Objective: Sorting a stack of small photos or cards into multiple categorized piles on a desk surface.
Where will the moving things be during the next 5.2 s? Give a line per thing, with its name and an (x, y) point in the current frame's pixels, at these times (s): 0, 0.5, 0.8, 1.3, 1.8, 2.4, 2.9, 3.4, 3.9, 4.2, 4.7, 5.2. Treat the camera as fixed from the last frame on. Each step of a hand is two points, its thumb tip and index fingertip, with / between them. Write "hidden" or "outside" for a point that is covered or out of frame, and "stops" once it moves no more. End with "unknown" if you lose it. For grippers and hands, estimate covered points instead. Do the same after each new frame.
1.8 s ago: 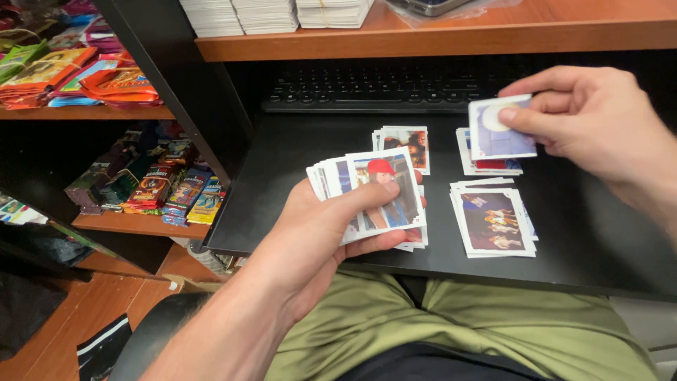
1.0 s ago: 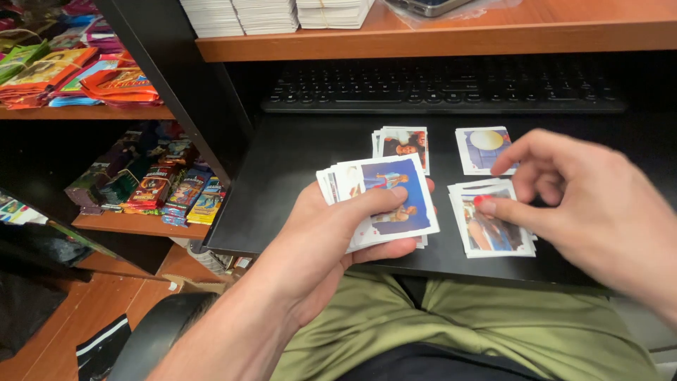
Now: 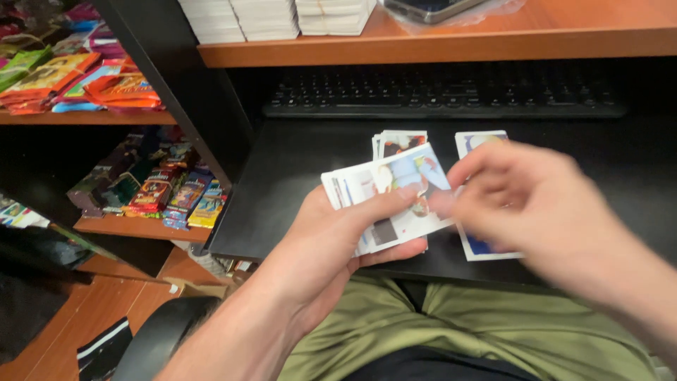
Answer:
stack of photo cards: (365, 206) (334, 196) (341, 202) (340, 208) (331, 205) (348, 201) (332, 198) (348, 205) (341, 203) (327, 197) (329, 197) (324, 199)
pale card of person in light blue: (407, 194) (417, 202) (404, 228) (404, 228) (404, 228) (404, 228) (404, 228) (404, 228) (404, 228) (404, 228) (404, 228) hidden
card of person in dark jacket: hidden (360, 190) (371, 198) (408, 137) hidden hidden (397, 147) (397, 147) (397, 147) hidden hidden hidden
beige card of person in white shirt: hidden hidden hidden (367, 203) (395, 168) hidden hidden (484, 156) (484, 156) hidden hidden hidden
card of red-haired person in hat: hidden hidden hidden hidden (348, 198) (403, 180) (473, 177) (488, 223) stops
card of man in yellow shirt: hidden hidden hidden hidden hidden (358, 202) (360, 190) (406, 186) (441, 130) (397, 154) stops
red and orange photo card: hidden hidden hidden hidden hidden hidden hidden (356, 199) (373, 190) (357, 178) (443, 137) (396, 225)
card of person in grey on grass: hidden hidden hidden hidden hidden hidden hidden hidden hidden (324, 199) (343, 193) (345, 190)
left hand: (417, 192)/(426, 173) (377, 182)/(378, 167) (388, 197)/(387, 176) (382, 202)/(389, 185) (368, 199)/(371, 186) (387, 187)/(403, 179) (374, 186)/(382, 174) (392, 186)/(405, 183) (388, 185)/(390, 175) (349, 172)/(367, 175) (361, 184)/(376, 170) (357, 188)/(364, 175)
right hand: (436, 207)/(450, 197) (403, 179)/(399, 168) (420, 143)/(429, 177) (409, 123)/(422, 103) (400, 166)/(397, 164) (408, 198)/(428, 190) (483, 160)/(469, 141) (473, 174)/(484, 182) (446, 117)/(442, 111) (395, 144)/(396, 131) (445, 145)/(461, 133) (385, 201)/(391, 188)

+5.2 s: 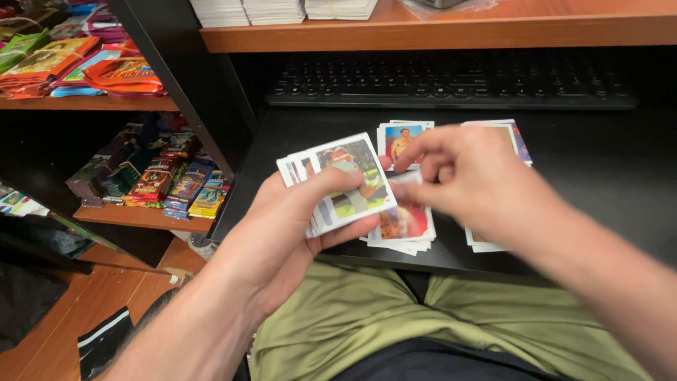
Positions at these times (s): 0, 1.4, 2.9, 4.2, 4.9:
stack of photo cards: (330, 188) (347, 200) (345, 201) (351, 191) (372, 203)
card of person in grey on grass: (351, 180) (404, 130) hidden hidden hidden
card of people in blue and yellow: hidden (413, 173) (492, 212) hidden hidden
light blue portrait card: hidden (366, 197) (413, 222) (413, 222) hidden
dark card with red and pink figures: hidden hidden (417, 159) (403, 141) (403, 141)
red and green photo card: hidden hidden (356, 199) (501, 211) (504, 235)
brown-toned photo card: hidden hidden hidden (382, 187) (507, 189)
left hand: (364, 177)/(371, 165) (378, 190)/(388, 182) (374, 190)/(402, 177) (395, 180)/(392, 170) (394, 180)/(415, 186)
right hand: (391, 192)/(397, 179) (408, 165)/(415, 177) (430, 146)/(439, 149) (497, 195)/(500, 180) (511, 173)/(493, 146)

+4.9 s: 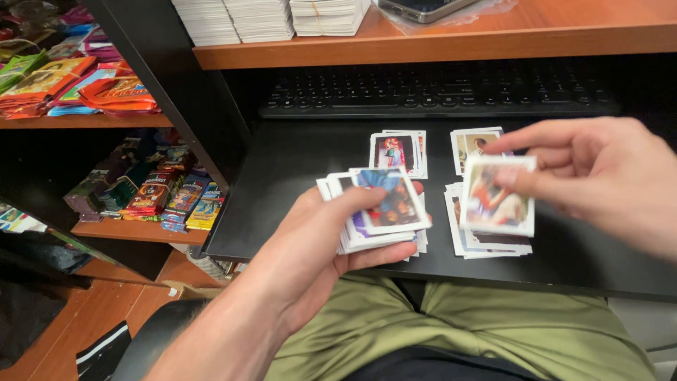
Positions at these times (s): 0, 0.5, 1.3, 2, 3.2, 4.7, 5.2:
stack of photo cards: (365, 212) (376, 214) (360, 202) (331, 192) (340, 199) stops
brown-toned photo card: (498, 195) (491, 237) hidden hidden hidden hidden hidden
blue card with red detail: (389, 199) (457, 177) hidden hidden hidden hidden hidden
dark card with purple lights: hidden (389, 209) (405, 179) (391, 231) stops
pink group photo card: hidden hidden (350, 184) (361, 185) (388, 152) stops
card of person in green: hidden hidden hidden (323, 171) (483, 213) hidden hidden
card of people in red outfits: hidden hidden hidden hidden (373, 190) (484, 229) (484, 229)
purple card of a couple: hidden hidden hidden hidden hidden (430, 150) (418, 174)
left hand: (385, 190)/(407, 194) (407, 204)/(423, 183) (412, 178)/(412, 175) (369, 180)/(374, 169) (380, 186)/(381, 180) (374, 162)/(391, 174) (396, 185)/(400, 174)
right hand: (502, 179)/(483, 152) (440, 203)/(429, 171) (402, 224)/(420, 207) (399, 159)/(412, 159) (470, 206)/(488, 179) (438, 166)/(434, 156) (424, 166)/(423, 188)

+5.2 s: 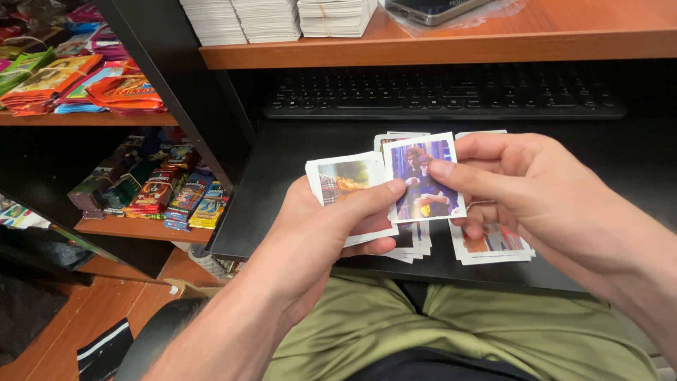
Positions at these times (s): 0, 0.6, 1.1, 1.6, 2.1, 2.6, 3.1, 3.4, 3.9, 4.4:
stack of photo cards: (347, 199) (346, 202) (339, 198) (333, 196) (328, 196) (332, 200) (321, 197) (309, 198) stops
purple card of a couple: (425, 178) (492, 222) stops
card of blonde person in red: (352, 194) (369, 197) (465, 129) (398, 229) hidden hidden hidden hidden hidden hidden
card of group under blue sky: hidden hidden (359, 191) (363, 193) (402, 202) (394, 227) stops
orange group photo card: hidden hidden hidden (318, 182) (345, 194) (377, 171) (407, 147) (404, 158) (413, 156) (416, 157)
white-backed card with orange and purple figures: hidden hidden hidden hidden hidden (339, 202) (362, 185) (361, 177) (372, 180) (373, 184)
left hand: (401, 187)/(405, 177) (382, 186)/(390, 176) (375, 184)/(387, 170) (380, 188)/(376, 176) (359, 181)/(371, 170) (375, 182)/(380, 171) (344, 179)/(355, 168) (345, 177)/(344, 170) (352, 177)/(358, 172) (354, 178)/(357, 174)
right hand: (429, 169)/(427, 191) (486, 207)/(491, 194) (472, 135)/(475, 129) (395, 157)/(400, 170) (409, 180)/(402, 169) (385, 207)/(400, 197) (410, 136)/(410, 122) (412, 147)/(413, 139) (402, 163)/(426, 138) (405, 162)/(433, 134)

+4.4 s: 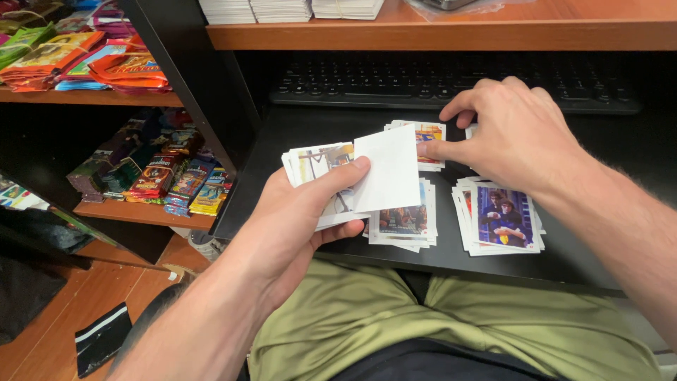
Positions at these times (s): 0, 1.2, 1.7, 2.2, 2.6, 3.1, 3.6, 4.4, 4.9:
stack of photo cards: (323, 185) (324, 184) (358, 183) (352, 170) (369, 191) (365, 190) (368, 193) (378, 198) (377, 202)
orange group photo card: (428, 145) (555, 180) (519, 222) (519, 222) (519, 222) hidden hidden hidden hidden
white-backed card with orange and purple figures: (386, 169) (390, 172) (434, 188) (442, 149) (492, 163) (517, 221) (517, 221) hidden hidden
pale card with black metal frame picture: (326, 180) (328, 173) (368, 171) (361, 161) (379, 187) (409, 177) (525, 166) (505, 219) hidden
card of people by greenery: hidden hidden hidden hidden hidden (371, 175) (416, 177) (534, 157) (502, 224)
dark card with red-haired figure: hidden hidden hidden hidden hidden hidden (359, 179) (405, 192) (433, 201)
left hand: (366, 163)/(368, 160) (371, 162)/(360, 154) (413, 172)/(412, 164) (418, 143)/(421, 147) (396, 175)/(418, 180) (409, 172)/(414, 162) (411, 175)/(418, 167) (420, 185)/(438, 171) (442, 201)/(442, 184)
right hand: (416, 151)/(445, 124) (558, 158)/(543, 136) (475, 195)/(463, 133) (459, 168)/(455, 180) (498, 160)/(504, 152) (501, 179)/(507, 169) (533, 153)/(522, 138) (542, 144)/(532, 134) (473, 160)/(466, 167)

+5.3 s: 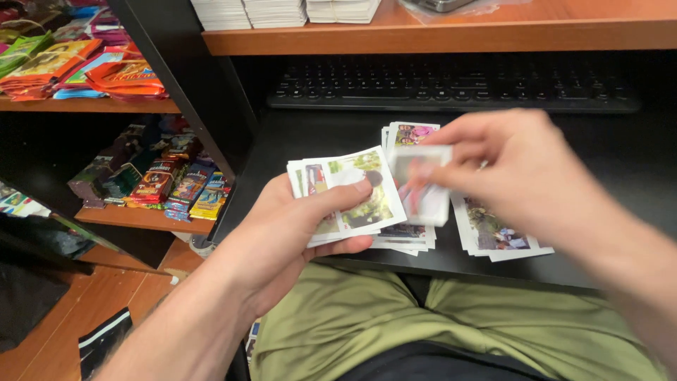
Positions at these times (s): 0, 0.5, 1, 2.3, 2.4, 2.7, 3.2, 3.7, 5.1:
stack of photo cards: (336, 199) (344, 198) (336, 190) (305, 185) (303, 184) (311, 184) (360, 182) (376, 184) (365, 201)
dark card with red-haired figure: (420, 185) (408, 223) (408, 223) hidden hidden hidden hidden hidden hidden
green card of person in white: (363, 190) (396, 165) (429, 130) hidden hidden (428, 144) stops
card of group standing on grass: hidden (345, 198) (355, 187) (393, 198) (391, 201) (397, 210) (397, 210) hidden hidden
card of blonde person in plaid: hidden hidden hidden (329, 173) (329, 172) (334, 170) (398, 167) (425, 157) (495, 224)
left hand: (371, 186)/(381, 177) (381, 183)/(397, 172) (378, 178)/(381, 169) (336, 163)/(344, 160) (336, 163)/(343, 160) (340, 166)/(349, 161) (403, 162)/(417, 153) (414, 153)/(433, 152) (399, 180)/(383, 203)
right hand: (413, 173)/(416, 155) (389, 200)/(390, 185) (429, 120)/(429, 103) (382, 183)/(379, 162) (380, 185)/(382, 169) (396, 163)/(403, 164) (604, 25)/(610, 36) (497, 156)/(487, 156) (494, 202)/(488, 195)

